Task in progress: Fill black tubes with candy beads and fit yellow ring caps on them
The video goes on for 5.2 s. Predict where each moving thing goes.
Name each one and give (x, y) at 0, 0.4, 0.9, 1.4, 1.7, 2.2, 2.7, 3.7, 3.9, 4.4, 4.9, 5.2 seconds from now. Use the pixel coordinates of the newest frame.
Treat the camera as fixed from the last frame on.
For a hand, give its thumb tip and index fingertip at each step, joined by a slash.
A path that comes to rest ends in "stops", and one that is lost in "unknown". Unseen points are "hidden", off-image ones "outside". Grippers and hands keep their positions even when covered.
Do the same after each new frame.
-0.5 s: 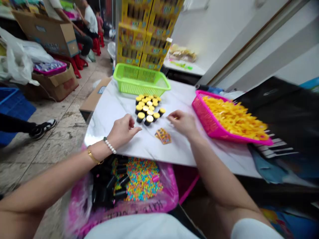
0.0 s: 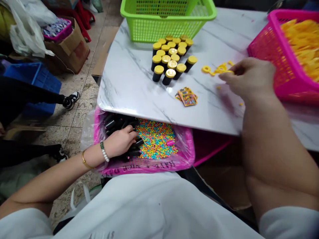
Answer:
black candy tube: hidden (142, 140) (152, 130) (168, 114) (156, 108) (154, 106) (152, 104) (149, 103) (150, 105) (147, 107) (149, 81) (148, 82)
yellow ring cap: (229, 72) (234, 112) (222, 121) (202, 114) (188, 109) (190, 114) (171, 106) (153, 100) (152, 101) (150, 103) (150, 74) (150, 76)
yellow ring cap: hidden (206, 68) (206, 68) (206, 68) (206, 68) (206, 68) (206, 68) (206, 68) (206, 68) (206, 68) (206, 68) (210, 80)
left hand: (135, 141)/(139, 138) (137, 143)/(146, 146) (165, 150)/(166, 150) (164, 121)/(170, 112) (155, 113)/(157, 105) (158, 150)/(158, 150) (153, 108)/(155, 101) (157, 106)/(155, 101) (157, 106)/(156, 103) (155, 107)/(154, 112) (151, 88)/(147, 78) (137, 138)/(136, 136)
right hand: (218, 75)/(226, 75) (230, 110)/(238, 105) (220, 118)/(226, 115) (201, 112)/(202, 104) (189, 108)/(194, 105) (190, 111)/(197, 108) (172, 102)/(172, 101) (157, 93)/(157, 97) (156, 92)/(157, 96) (147, 104)/(156, 100) (213, 68)/(213, 64) (214, 84)/(215, 80)

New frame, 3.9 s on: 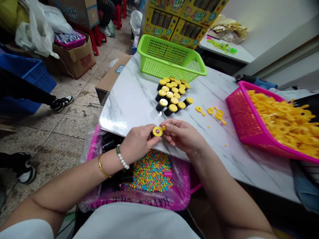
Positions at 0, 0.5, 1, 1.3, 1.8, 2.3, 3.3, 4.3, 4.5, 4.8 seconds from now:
black candy tube: (154, 133) (150, 135) (154, 110) stops
yellow ring cap: (158, 131) (155, 133) (157, 105) stops
black candy tube: hidden hidden hidden hidden hidden (150, 170) (159, 168) (159, 141) (150, 134) (152, 135)
yellow ring cap: (198, 109) (198, 109) (198, 109) (202, 119) (209, 135) (207, 132) (225, 133) (178, 149) (158, 135) (156, 133)
left hand: (161, 137)/(159, 133) (159, 137)/(157, 141) (157, 117)/(153, 107) (134, 164)/(132, 161) (138, 171)/(143, 166) (153, 177)/(160, 170) (160, 171)/(168, 166) (158, 146)/(165, 136) (152, 135)/(157, 128) (153, 138)/(157, 132)
right hand: (164, 125)/(162, 127) (154, 135)/(161, 131) (206, 112)/(206, 108) (205, 123)/(206, 119) (211, 150)/(206, 146) (208, 139)/(211, 132) (218, 134)/(220, 132) (179, 146)/(176, 139) (159, 135)/(163, 132) (153, 131)/(160, 131)

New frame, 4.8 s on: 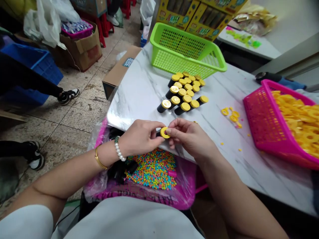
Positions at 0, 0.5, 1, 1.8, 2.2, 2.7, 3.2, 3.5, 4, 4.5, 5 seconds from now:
black candy tube: (159, 133) (159, 133) (158, 133) (161, 136) (160, 136) (173, 116) (172, 114) stops
yellow ring cap: (165, 132) (164, 132) (164, 133) (167, 135) (164, 134) (177, 112) (177, 110) stops
black candy tube: hidden hidden hidden hidden hidden hidden hidden hidden (151, 171) (156, 163) (157, 127)
yellow ring cap: hidden hidden hidden hidden hidden hidden (234, 117) (234, 117) (234, 117) (227, 112) (201, 132)
left hand: (162, 137)/(166, 130) (166, 136)/(164, 133) (162, 138)/(164, 139) (167, 140)/(167, 136) (164, 141)/(166, 135) (142, 165)/(135, 159) (139, 172)/(144, 175) (149, 174)/(152, 175) (151, 174)/(157, 172) (157, 172)/(162, 164) (161, 133)/(159, 125)
right hand: (163, 130)/(170, 130) (167, 129)/(168, 129) (166, 131)/(167, 131) (177, 130)/(176, 127) (161, 131)/(166, 130) (172, 115)/(178, 115) (234, 133)/(231, 135) (250, 126)/(247, 128) (227, 111)/(238, 117) (223, 115)/(236, 110) (206, 135)/(203, 127)

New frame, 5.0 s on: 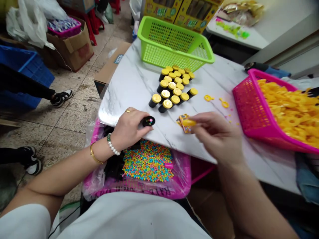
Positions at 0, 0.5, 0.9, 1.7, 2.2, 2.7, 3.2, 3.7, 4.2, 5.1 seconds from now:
black candy tube: (148, 121) (148, 124) (146, 126) (147, 125) (148, 127) (140, 112) (146, 115) (147, 115) (146, 104) (142, 109)
yellow ring cap: (188, 123) (152, 119) (149, 123) (150, 124) (151, 124) (145, 108) (150, 110) (151, 110) (150, 100) (145, 105)
yellow ring cap: (225, 104) (225, 104) (225, 104) (225, 104) (225, 104) (225, 104) (225, 104) (233, 102) (223, 108) (202, 122)
left hand: (152, 127)/(150, 119) (152, 129)/(150, 120) (150, 128)/(149, 122) (154, 126)/(154, 119) (153, 128)/(154, 126) (150, 115)/(144, 107) (148, 117)/(143, 110) (148, 116)/(143, 109) (147, 109)/(146, 103) (141, 158)/(145, 155)
right hand: (194, 126)/(192, 119) (158, 125)/(158, 124) (150, 122)/(155, 119) (150, 125)/(158, 124) (146, 121)/(154, 121) (196, 125)/(189, 123) (222, 119)/(222, 109) (226, 109)/(225, 106) (231, 105)/(228, 105) (204, 128)/(209, 120)

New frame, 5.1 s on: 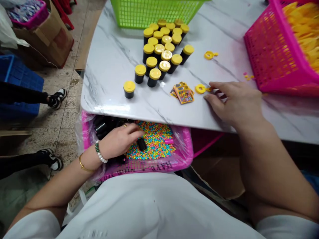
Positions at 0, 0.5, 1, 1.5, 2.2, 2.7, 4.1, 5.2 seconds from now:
black candy tube: (141, 142) (148, 149) (139, 122) (134, 112) (134, 112) (138, 111) hidden (140, 118)
yellow ring cap: (201, 88) (199, 87) (210, 98) (136, 112) (137, 109) (142, 109) (140, 112) (142, 115)
left hand: (138, 141)/(143, 137) (147, 149)/(152, 147) (139, 126)/(142, 114) (137, 113)/(135, 106) (137, 117)/(142, 113) (142, 116)/(142, 105) (144, 113)/(145, 112) (148, 117)/(145, 112)
right hand: (204, 95)/(209, 85) (198, 91)/(201, 82) (207, 95)/(214, 91) (138, 108)/(133, 104) (132, 103)/(139, 109) (136, 102)/(141, 102) (135, 112)/(142, 107) (134, 114)/(141, 107)

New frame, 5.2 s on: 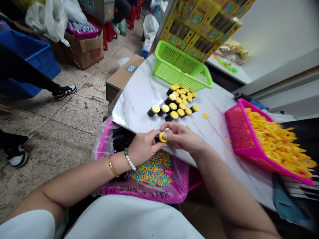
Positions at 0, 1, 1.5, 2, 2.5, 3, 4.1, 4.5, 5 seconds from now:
black candy tube: (158, 138) (160, 136) (162, 136) (164, 135) (162, 134) (157, 132) (156, 131) (156, 131) (158, 137)
yellow ring cap: (163, 137) (164, 135) (167, 133) (163, 144) (170, 139) (163, 129) (162, 131) stops
left hand: (165, 140)/(162, 135) (166, 142)/(157, 132) (167, 143)/(158, 132) (161, 141)/(157, 136) (161, 139)/(158, 134) (159, 135)/(161, 131) (161, 126)/(165, 133) (164, 136)/(163, 128) (161, 134)/(159, 130)
right hand: (163, 134)/(164, 130) (162, 139)/(160, 130) (158, 136)/(163, 134) (165, 135)/(167, 134) (170, 141)/(172, 137) (164, 126)/(165, 126) (161, 124)/(165, 128) (170, 125)/(167, 127) (159, 125)/(164, 126)

